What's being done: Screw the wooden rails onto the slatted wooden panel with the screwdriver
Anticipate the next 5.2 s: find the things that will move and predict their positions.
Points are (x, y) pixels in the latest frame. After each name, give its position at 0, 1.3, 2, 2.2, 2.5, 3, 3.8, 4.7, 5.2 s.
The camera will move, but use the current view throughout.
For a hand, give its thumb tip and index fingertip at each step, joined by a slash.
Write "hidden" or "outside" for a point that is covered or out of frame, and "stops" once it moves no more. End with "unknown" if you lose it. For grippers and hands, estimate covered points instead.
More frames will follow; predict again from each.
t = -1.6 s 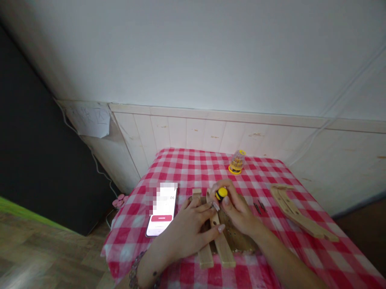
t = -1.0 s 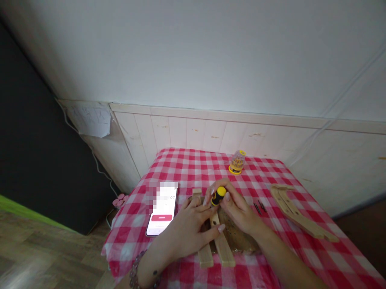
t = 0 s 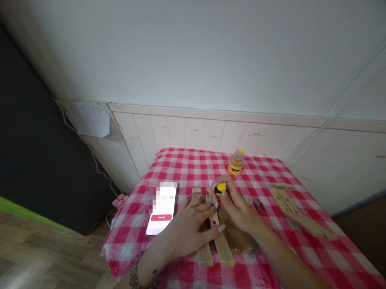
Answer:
yellow and black screwdriver: (220, 190) (221, 192) (221, 194) (222, 193) (221, 195) (221, 193) (221, 190) (222, 193) (220, 198)
left hand: (224, 226)/(226, 213) (225, 230)/(227, 223) (224, 229)/(228, 220) (224, 229)/(227, 218) (223, 228)/(227, 218) (223, 228)/(227, 220) (222, 227)/(226, 210) (222, 226)/(225, 215) (223, 226)/(223, 223)
right hand: (221, 191)/(214, 190) (227, 189)/(216, 191) (225, 195)/(215, 193) (231, 186)/(213, 194) (226, 194)/(218, 190) (228, 187)/(214, 192) (228, 184)/(214, 189) (228, 187)/(217, 193) (227, 197)/(216, 200)

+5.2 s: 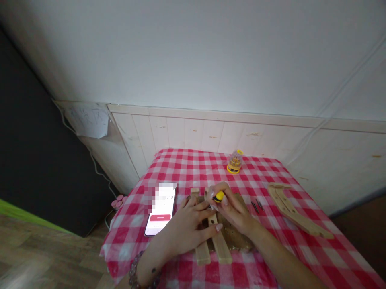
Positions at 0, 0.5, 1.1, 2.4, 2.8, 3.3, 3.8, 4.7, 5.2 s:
yellow and black screwdriver: (218, 197) (226, 191) (217, 193) (212, 187) (221, 190) stops
left hand: (221, 225)/(222, 223) (219, 225)/(224, 209) (220, 225)/(225, 209) (215, 226)/(224, 209) (214, 225)/(225, 211) (213, 218)/(222, 212) (205, 211)/(214, 208) (210, 215)/(220, 214) (207, 212)/(220, 212)
right hand: (225, 196)/(214, 199) (233, 179)/(227, 194) (222, 190)/(216, 188) (207, 187)/(208, 186) (216, 189)/(214, 184) (218, 189)/(214, 183) (221, 195)/(208, 182) (217, 191)/(214, 180) (219, 194)/(213, 181)

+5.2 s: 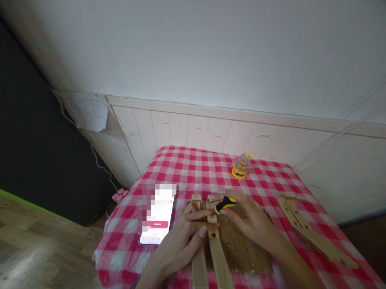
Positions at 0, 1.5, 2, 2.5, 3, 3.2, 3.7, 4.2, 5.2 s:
left hand: (209, 226)/(223, 225) (211, 233)/(224, 219) (209, 235)/(224, 229) (205, 231)/(221, 232) (208, 222)/(222, 228) (212, 226)/(224, 222) (215, 230)/(225, 222) (210, 227)/(223, 221) (208, 226)/(223, 220)
right hand: (224, 206)/(218, 191) (224, 206)/(216, 198) (221, 207)/(219, 198) (220, 207)/(218, 194) (224, 205)/(217, 192) (222, 206)/(219, 193) (221, 208)/(224, 194) (225, 210)/(225, 200) (226, 208)/(216, 194)

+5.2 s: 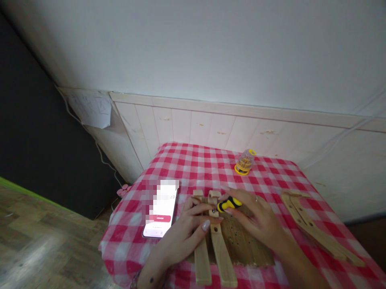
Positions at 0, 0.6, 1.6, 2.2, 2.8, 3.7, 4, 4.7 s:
right hand: (229, 204)/(219, 190) (238, 203)/(227, 198) (227, 201)/(224, 196) (230, 199)/(226, 193) (231, 205)/(217, 188) (229, 201)/(218, 189) (222, 207)/(227, 200) (224, 201)/(223, 198)

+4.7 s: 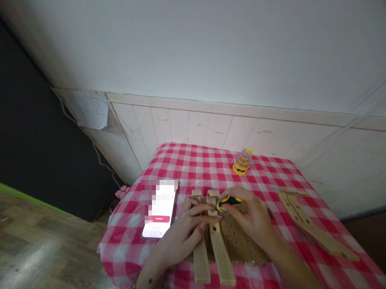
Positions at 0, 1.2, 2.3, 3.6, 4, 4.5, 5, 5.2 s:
left hand: (207, 222)/(224, 219) (204, 221)/(223, 218) (204, 222)/(219, 214) (204, 221)/(222, 217) stops
right hand: (222, 200)/(221, 197) (227, 204)/(216, 188) (242, 214)/(220, 210) (232, 207)/(223, 203) (241, 202)/(215, 201) (230, 210)/(223, 205) (233, 203)/(214, 205) (230, 212)/(223, 207)

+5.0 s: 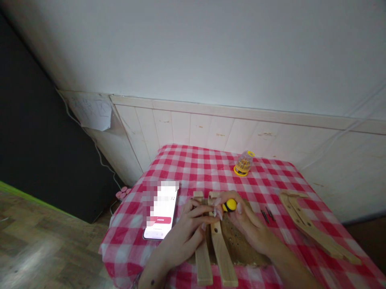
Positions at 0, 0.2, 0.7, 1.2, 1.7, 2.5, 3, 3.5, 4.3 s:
right hand: (234, 205)/(215, 206) (232, 213)/(225, 208) (238, 203)/(214, 206) (235, 213)/(222, 208) (233, 214)/(220, 211) (231, 213)/(216, 212) (225, 217)/(217, 205) (230, 222)/(216, 205) (235, 215)/(217, 206)

